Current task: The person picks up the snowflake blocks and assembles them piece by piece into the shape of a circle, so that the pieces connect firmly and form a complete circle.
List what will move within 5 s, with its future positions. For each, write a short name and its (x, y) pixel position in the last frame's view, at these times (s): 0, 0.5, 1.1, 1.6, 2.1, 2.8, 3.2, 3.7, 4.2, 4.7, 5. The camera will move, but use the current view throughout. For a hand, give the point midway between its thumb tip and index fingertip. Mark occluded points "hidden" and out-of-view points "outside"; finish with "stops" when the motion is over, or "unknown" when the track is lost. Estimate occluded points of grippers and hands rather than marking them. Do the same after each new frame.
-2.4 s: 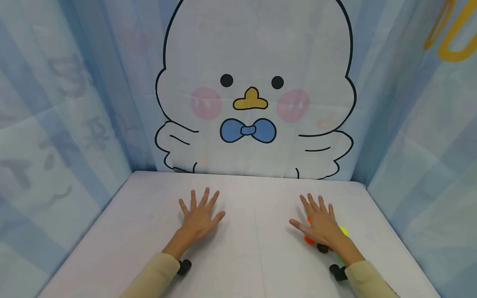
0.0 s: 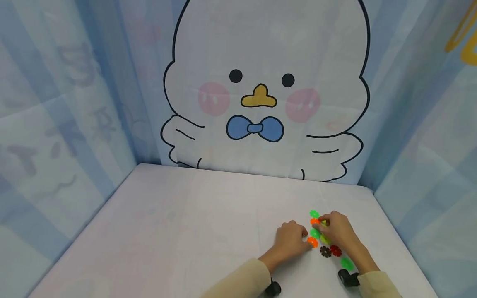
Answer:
orange snowflake block: (312, 242) (313, 241) (306, 242) (278, 229) (252, 218) (250, 214) (251, 216) (253, 218) stops
orange snowflake block: (315, 222) (315, 222) (315, 222) (312, 219) (286, 222) (259, 217) stops
left hand: (310, 238) (314, 239) (305, 241) (277, 229) (254, 220) (250, 215) (251, 214) stops
right hand: (317, 222) (317, 222) (317, 222) (314, 220) (290, 220) (263, 215) (262, 215) (261, 218) stops

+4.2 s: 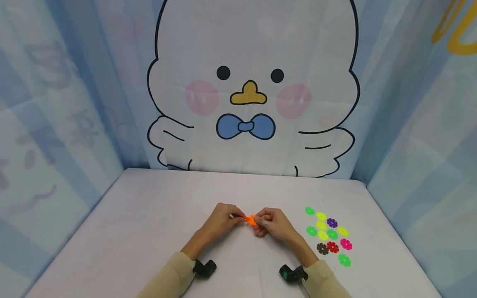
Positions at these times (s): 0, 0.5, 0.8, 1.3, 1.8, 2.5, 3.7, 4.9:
orange snowflake block: (247, 219) (247, 220) (248, 220) (247, 218) (246, 212) (244, 211) stops
green snowflake block: (310, 211) (310, 211) (310, 211) (310, 211) (310, 211) (310, 211) (310, 210) (273, 214)
right hand: (256, 219) (255, 220) (255, 220) (256, 220) (255, 219) (266, 211) (311, 209) (275, 212)

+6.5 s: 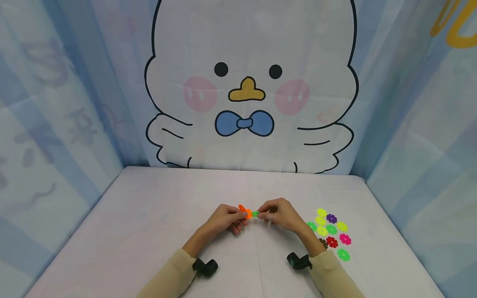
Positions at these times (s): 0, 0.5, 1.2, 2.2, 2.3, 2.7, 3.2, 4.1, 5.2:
green snowflake block: (312, 226) (312, 226) (312, 226) (312, 226) (312, 226) (312, 226) (311, 226) (299, 223) (263, 215)
right hand: (259, 215) (258, 215) (255, 216) (290, 210) (295, 212) (311, 222) (310, 227) (300, 221) (265, 212)

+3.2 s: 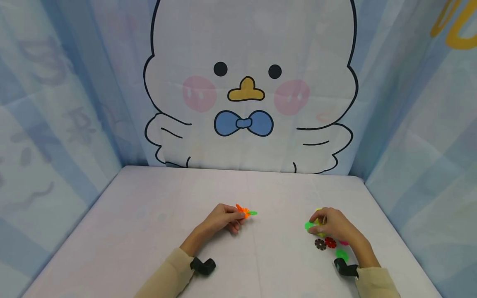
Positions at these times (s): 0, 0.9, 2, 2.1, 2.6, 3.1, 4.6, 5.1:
orange snowflake block: (239, 208) (239, 207) (240, 208) (240, 208) (240, 208) (240, 208) (245, 196) (244, 195)
orange snowflake block: (245, 214) (245, 213) (246, 214) (246, 214) (246, 214) (245, 215) (243, 203) (242, 203)
green snowflake block: (309, 226) (297, 223) (262, 215) (261, 215) (259, 216) (258, 217) (249, 218) (248, 217)
right hand: (309, 227) (298, 221) (264, 213) (263, 213) (261, 213) (260, 214) (256, 216) (298, 208)

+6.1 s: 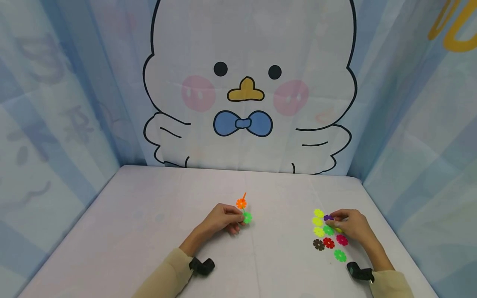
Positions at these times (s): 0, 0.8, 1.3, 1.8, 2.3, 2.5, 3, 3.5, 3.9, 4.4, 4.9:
purple snowflake block: (328, 218) (327, 217) (303, 216) (272, 220) (256, 222) (254, 222) (253, 221) stops
right hand: (330, 218) (330, 215) (306, 217) (275, 219) (259, 222) (258, 222) (256, 222) stops

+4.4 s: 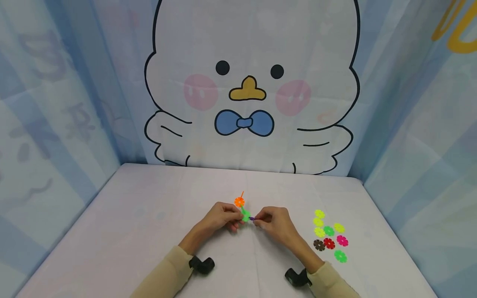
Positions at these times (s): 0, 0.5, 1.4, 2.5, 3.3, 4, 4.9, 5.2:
yellow snowflake block: (320, 214) (320, 214) (320, 214) (320, 214) (319, 211) (302, 213) (259, 227) (258, 226)
right hand: (255, 220) (254, 220) (255, 219) (321, 213) (321, 211) (304, 212) (262, 226) (260, 225)

